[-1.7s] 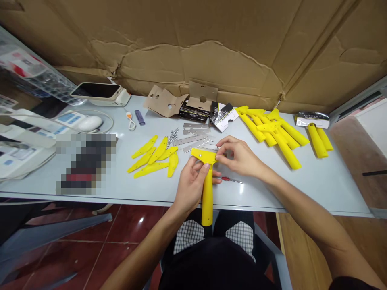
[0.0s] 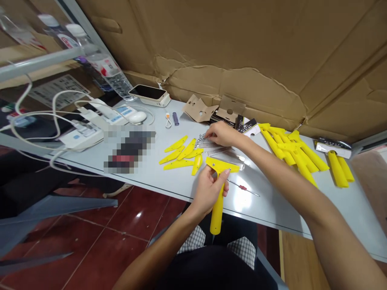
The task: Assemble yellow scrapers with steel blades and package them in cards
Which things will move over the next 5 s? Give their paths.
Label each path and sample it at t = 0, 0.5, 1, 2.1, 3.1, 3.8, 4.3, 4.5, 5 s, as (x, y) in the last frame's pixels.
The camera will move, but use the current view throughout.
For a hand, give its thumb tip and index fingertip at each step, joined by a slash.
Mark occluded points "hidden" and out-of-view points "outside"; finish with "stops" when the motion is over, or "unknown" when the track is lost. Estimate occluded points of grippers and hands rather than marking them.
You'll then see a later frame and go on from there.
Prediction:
yellow scraper with steel blade: (219, 193) (219, 192) (220, 192) (229, 168) (229, 168) (227, 170) (224, 172) stops
left hand: (233, 168)/(224, 170) (234, 169)/(224, 167) (238, 173)/(225, 170) (245, 162)/(236, 133) (248, 156)/(247, 150) (244, 155)/(242, 152) (245, 155)/(245, 153) (248, 157)/(246, 154) (248, 158)/(243, 156)
right hand: (211, 137)/(204, 139) (207, 137)/(204, 140) (204, 134)/(203, 139) (255, 168)/(253, 167) (267, 161)/(268, 161) (249, 151)/(246, 152) (249, 150)/(249, 151) (249, 151)/(250, 153) (247, 150)/(251, 155)

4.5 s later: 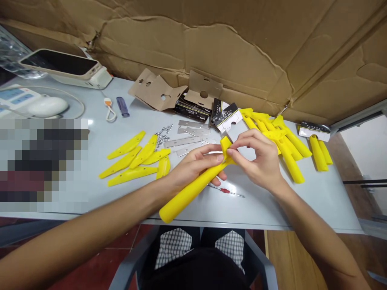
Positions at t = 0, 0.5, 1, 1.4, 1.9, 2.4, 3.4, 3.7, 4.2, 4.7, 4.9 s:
yellow scraper with steel blade: (200, 182) (199, 182) (192, 166) (193, 166) (202, 184) (201, 185) (204, 187) (204, 189) (208, 191) (203, 185) (200, 180)
small red-grip screwdriver: (225, 191) (225, 191) (225, 191) (235, 187) (261, 149) (257, 153) (253, 164) (255, 161) (238, 145) (243, 158) (244, 162)
small silver screw: hidden (228, 151) (212, 129) (213, 132) (228, 154) (230, 154) (231, 155) (232, 157) (229, 154) (226, 152) (223, 145)
left hand: (229, 157)/(226, 151) (229, 158)/(224, 154) (209, 138)/(208, 133) (212, 140)/(211, 133) (229, 161)/(226, 156) (229, 161)/(227, 155) (231, 162)/(226, 160) (231, 164)/(228, 161) (237, 168)/(229, 167) (229, 162)/(224, 157) (221, 155)/(219, 149)
right hand: (229, 149)/(231, 151) (227, 148)/(233, 153) (232, 189)/(237, 185) (241, 191)/(237, 194) (254, 153)/(258, 150) (253, 156)/(256, 155) (251, 168)/(250, 169) (247, 160)/(258, 171) (239, 156)/(243, 154) (234, 139)/(237, 142) (233, 151)/(239, 153)

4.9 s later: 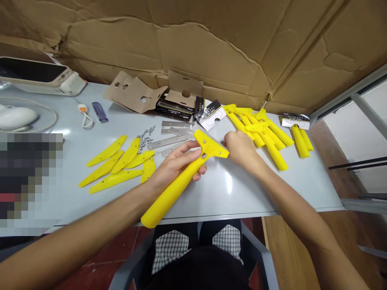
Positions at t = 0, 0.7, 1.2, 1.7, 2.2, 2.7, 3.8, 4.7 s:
yellow scraper with steel blade: (184, 176) (177, 166) (182, 159) (180, 166) (183, 174) (184, 174) (182, 177) (182, 178)
small red-grip screwdriver: (228, 155) (235, 166) (235, 133) (235, 138) (226, 135) (223, 137) (223, 142) (215, 135)
small silver screw: (204, 141) (192, 128) (199, 128) (199, 132) (205, 139) (205, 138) (206, 141) (205, 142)
left hand: (203, 150)/(201, 145) (193, 138)/(189, 132) (200, 136)/(198, 131) (199, 139)/(199, 135) (205, 147)/(205, 144) (206, 146)/(206, 145) (208, 148)/(206, 148) (208, 148)/(206, 147)
right hand: (219, 146)/(226, 148) (223, 160)/(224, 163) (236, 125)/(240, 128) (234, 134)/(234, 124) (232, 135)/(242, 138) (227, 139)/(232, 140) (211, 149)/(223, 148) (212, 144)/(218, 136)

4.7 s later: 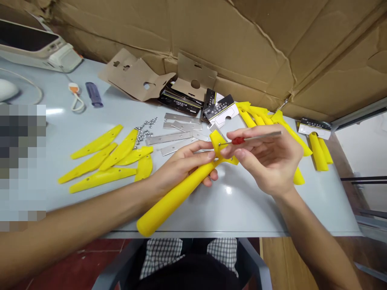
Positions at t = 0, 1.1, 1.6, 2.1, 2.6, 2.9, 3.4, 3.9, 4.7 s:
small red-grip screwdriver: (239, 141) (241, 143) (244, 145) (244, 149) (244, 145) (242, 144) (249, 144) (240, 148) (245, 149)
left hand: (220, 153)/(216, 149) (218, 153)/(217, 148) (219, 153)/(216, 149) (220, 152)/(216, 149) (221, 155)/(212, 159) (222, 155)/(209, 159) (223, 157)/(210, 161) (224, 161)/(210, 161) (224, 160)/(211, 163)
right hand: (232, 151)/(241, 142) (236, 149)/(234, 144) (229, 153)/(240, 150) (224, 159)/(243, 156) (234, 151)/(231, 144) (230, 151)/(234, 145) (231, 147)/(234, 145) (229, 151)/(229, 149) (233, 152)/(231, 148)

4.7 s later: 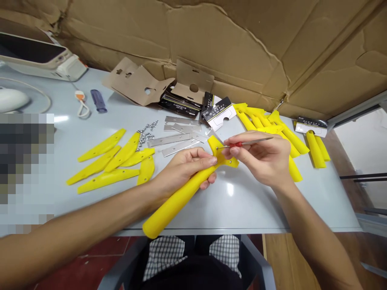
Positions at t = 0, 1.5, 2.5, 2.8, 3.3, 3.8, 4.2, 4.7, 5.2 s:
yellow scraper with steel blade: (188, 188) (190, 159) (195, 163) (192, 162) (190, 156) (167, 118) (159, 114) (180, 128) (192, 127)
black and white packaging card: (220, 114) (220, 114) (219, 105) (220, 96) (262, 101) (232, 142) (224, 147) (213, 159) (218, 160)
small silver screw: (217, 148) (192, 121) (194, 126) (198, 127) (184, 121) hidden hidden hidden hidden
left hand: (221, 158)/(209, 162) (205, 138)/(199, 135) (209, 140)/(204, 127) (209, 140)/(204, 135) (199, 133)/(178, 103) (150, 97)/(121, 85) (125, 78)/(99, 78) (138, 88)/(132, 95) (156, 91)/(140, 100)

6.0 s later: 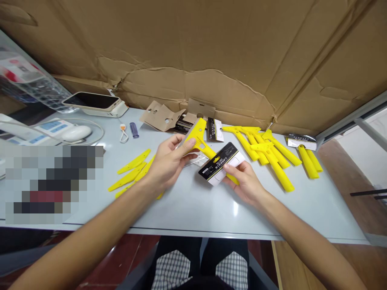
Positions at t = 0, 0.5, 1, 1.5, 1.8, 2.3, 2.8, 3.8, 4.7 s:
yellow scraper with steel blade: (211, 154) (221, 152) (220, 154) (216, 154) (218, 156) (215, 154) (225, 197) stops
black and white packaging card: (221, 164) (223, 161) (209, 142) (206, 139) (208, 141) (202, 133) (217, 168) (221, 168) (221, 168)
left hand: (197, 138)/(187, 142) (217, 169)/(213, 148) (204, 148)/(192, 136) (198, 140)/(186, 135) (207, 154)/(198, 136) (196, 139)/(188, 128) (212, 167)/(215, 158) (202, 198)/(205, 180) (201, 198)/(204, 178)
right hand: (222, 164)/(221, 158) (224, 163)/(222, 163) (215, 169)/(216, 164) (215, 172)/(216, 167) (217, 173)/(216, 163) (217, 172)/(216, 167) (224, 213)/(218, 191) (241, 199)/(246, 178) (228, 192)/(234, 179)

